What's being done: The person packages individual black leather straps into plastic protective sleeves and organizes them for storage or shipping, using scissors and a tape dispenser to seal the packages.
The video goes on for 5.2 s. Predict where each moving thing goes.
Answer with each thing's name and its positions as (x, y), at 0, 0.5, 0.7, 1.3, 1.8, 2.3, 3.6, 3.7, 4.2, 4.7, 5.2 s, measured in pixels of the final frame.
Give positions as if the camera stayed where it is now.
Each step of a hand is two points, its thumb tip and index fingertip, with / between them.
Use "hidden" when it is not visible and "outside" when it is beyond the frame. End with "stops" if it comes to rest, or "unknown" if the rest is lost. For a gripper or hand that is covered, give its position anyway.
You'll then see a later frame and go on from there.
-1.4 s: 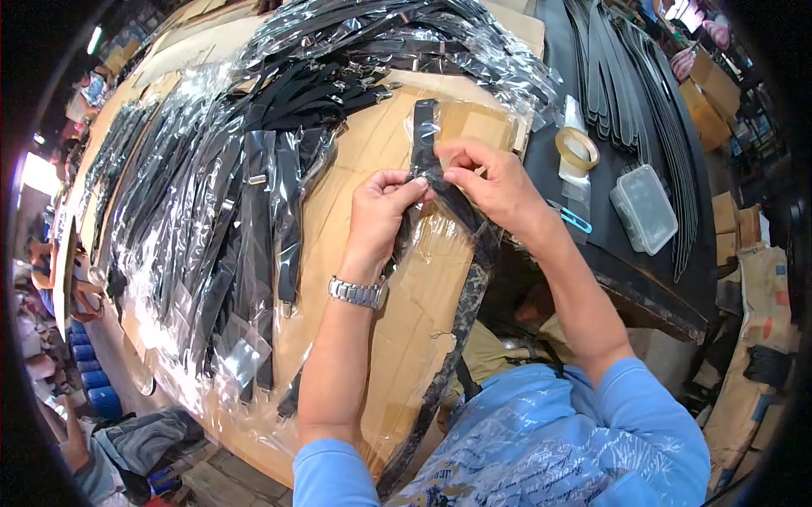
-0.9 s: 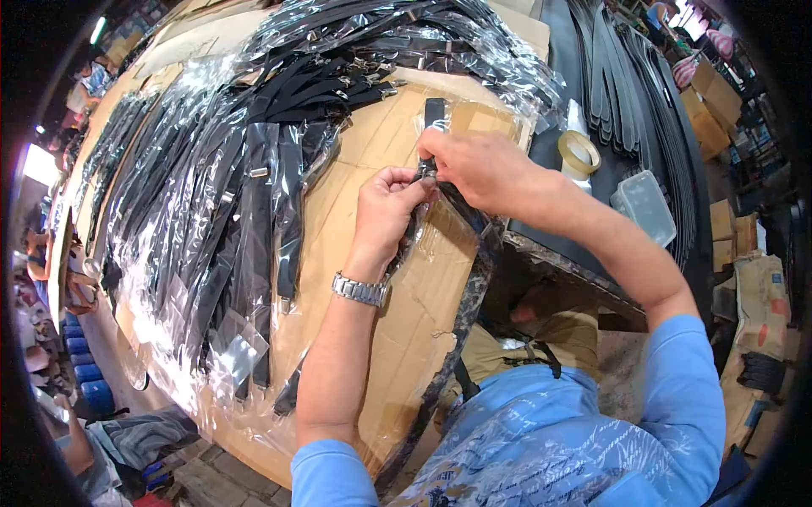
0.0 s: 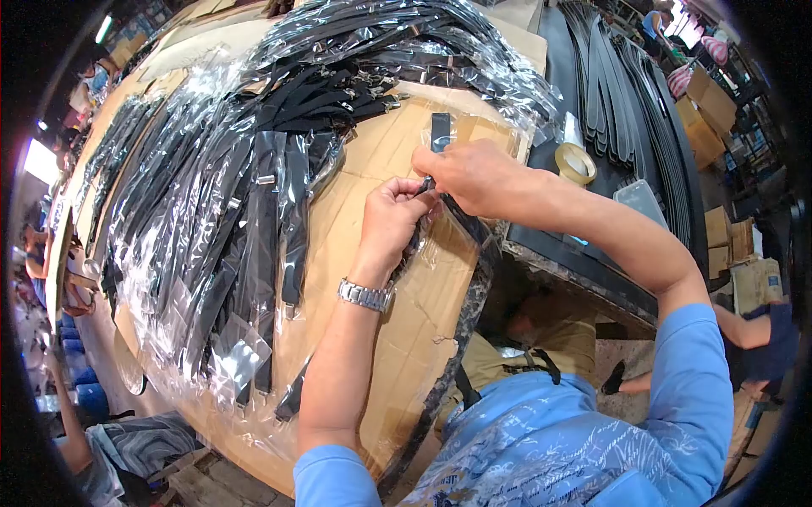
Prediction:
black strap in clear plastic sleeve: (431, 188) (431, 189) (431, 190) (436, 186) (439, 182) (436, 187) (446, 184) (443, 187) (445, 202) (335, 384) hidden
left hand: (434, 194)/(428, 190) (438, 195)/(432, 191) (436, 195)/(431, 192) (434, 191)/(426, 187) (435, 189)/(429, 188) (425, 190)/(423, 196) (438, 184)/(434, 181) (447, 194)/(433, 175) (446, 211)/(438, 202) (356, 422)/(329, 388) unknown
right hand: (451, 188)/(434, 170) (451, 184)/(429, 166) (451, 195)/(433, 169) (453, 185)/(467, 145) (446, 185)/(460, 150) (446, 184)/(454, 156) (454, 167)/(448, 175) (451, 170)/(447, 177) (450, 137)/(436, 140) (320, 197)/(276, 135) unknown

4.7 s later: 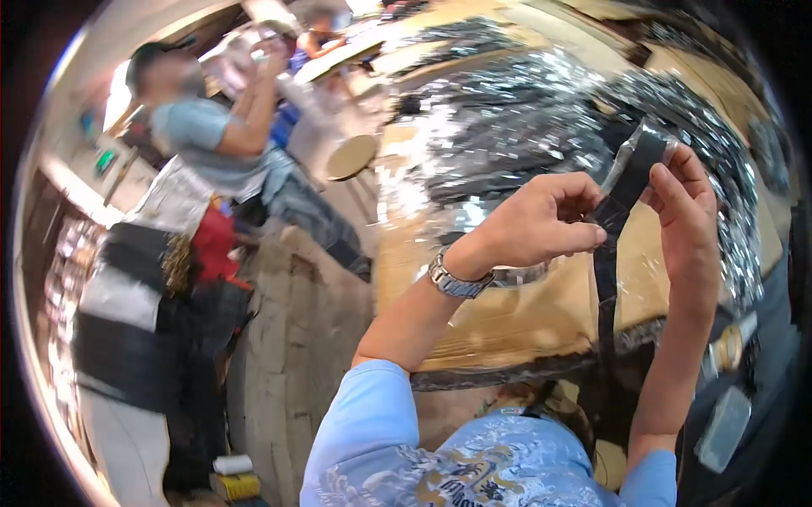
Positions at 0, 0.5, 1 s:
black strap in clear plastic sleeve: (609, 222) (284, 96) (492, 251)
left hand: (605, 237)/(604, 222) (280, 96)/(279, 79) (559, 214)/(558, 216)
right hand: (660, 168)/(655, 147) (322, 17)/(335, 20) (589, 197)/(611, 171)

